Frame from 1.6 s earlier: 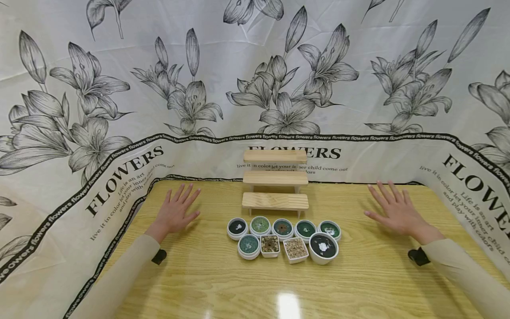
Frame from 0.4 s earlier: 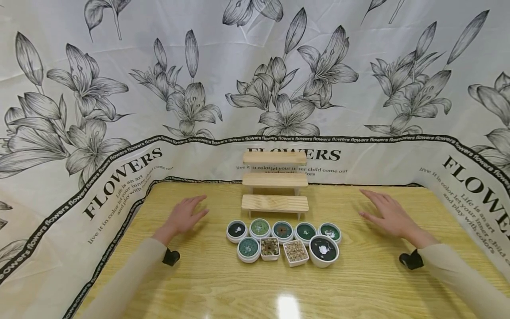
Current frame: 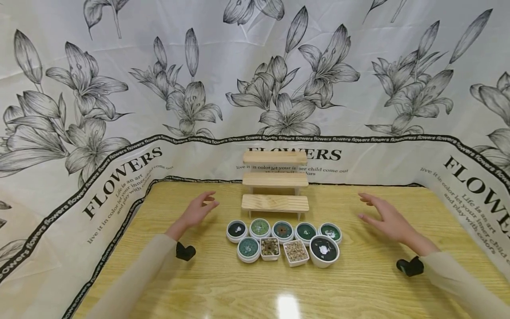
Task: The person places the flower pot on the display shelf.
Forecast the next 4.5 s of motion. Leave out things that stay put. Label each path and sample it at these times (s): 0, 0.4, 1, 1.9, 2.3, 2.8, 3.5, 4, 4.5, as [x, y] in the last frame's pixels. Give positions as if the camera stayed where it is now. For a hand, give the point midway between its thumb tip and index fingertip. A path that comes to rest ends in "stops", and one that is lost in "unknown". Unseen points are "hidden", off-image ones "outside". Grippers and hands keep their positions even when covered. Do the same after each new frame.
left hand: [224, 196] [235, 194] [247, 196] [252, 199] stops
right hand: [365, 203] [362, 205] [353, 215] [338, 239] [335, 244] [331, 249] [328, 251] [329, 251] [332, 245]

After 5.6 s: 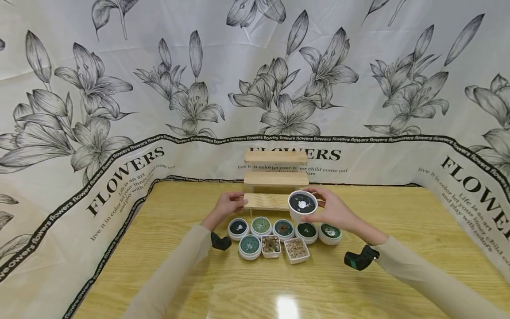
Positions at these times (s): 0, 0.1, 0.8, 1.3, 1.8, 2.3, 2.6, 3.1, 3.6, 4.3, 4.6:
large white pot with black top: [303, 205] [299, 199] [280, 174] [267, 161] [262, 150] [259, 148] stops
right hand: [308, 203] [304, 198] [286, 172] [274, 159] [268, 147] [266, 145] [266, 144] [266, 145] [269, 147] [273, 165] [282, 175]

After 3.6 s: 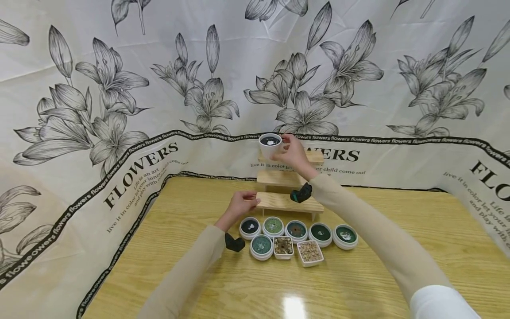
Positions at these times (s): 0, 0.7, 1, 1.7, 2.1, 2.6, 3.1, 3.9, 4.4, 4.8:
small round pot with white-patched green top: [345, 237] [345, 237] [345, 237] [345, 237] [345, 237] [345, 237] [345, 237] [347, 236] [347, 234] [352, 226]
right hand: [284, 146] [287, 165] [297, 175] [329, 198] [346, 206] [359, 221] [355, 231] [350, 235] [351, 234] [354, 225]

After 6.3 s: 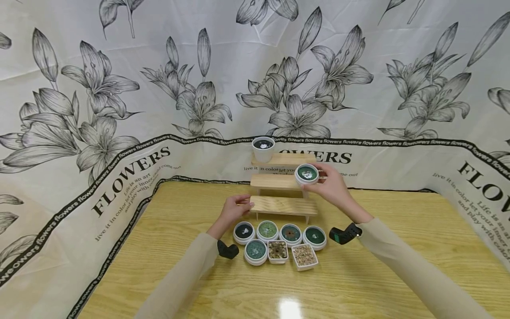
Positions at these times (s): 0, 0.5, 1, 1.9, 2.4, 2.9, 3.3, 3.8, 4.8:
small round pot with white-patched green top: [307, 175] [298, 163] [292, 154] [287, 152] stops
right hand: [312, 175] [303, 162] [298, 154] [294, 151] [295, 151] [300, 152] [312, 161] [327, 181] [336, 218]

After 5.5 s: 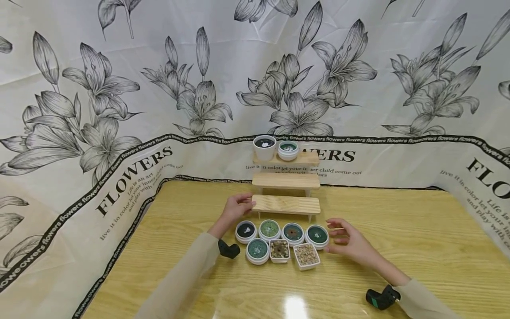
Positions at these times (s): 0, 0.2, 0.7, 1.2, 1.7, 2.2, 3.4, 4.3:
small round pot with dark green top: [317, 236] [317, 236] [317, 236] [317, 236] [317, 236] [320, 236] [330, 217] [328, 190]
right hand: [333, 233] [331, 233] [327, 235] [324, 236] [324, 237] [326, 236] [337, 217] [334, 191]

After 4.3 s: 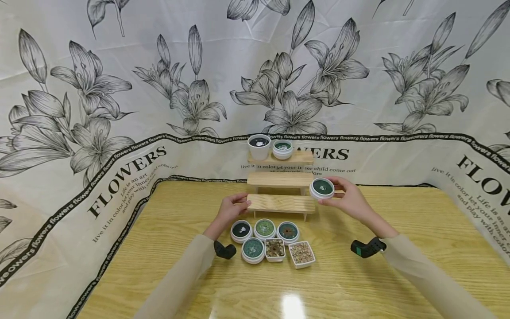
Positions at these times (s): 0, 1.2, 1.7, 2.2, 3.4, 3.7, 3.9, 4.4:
small round pot with dark green top: [322, 189] [319, 157] [312, 151] [309, 150] [304, 149] stops
right hand: [328, 189] [327, 157] [320, 151] [317, 151] [317, 148] [320, 151] [323, 154] [329, 169]

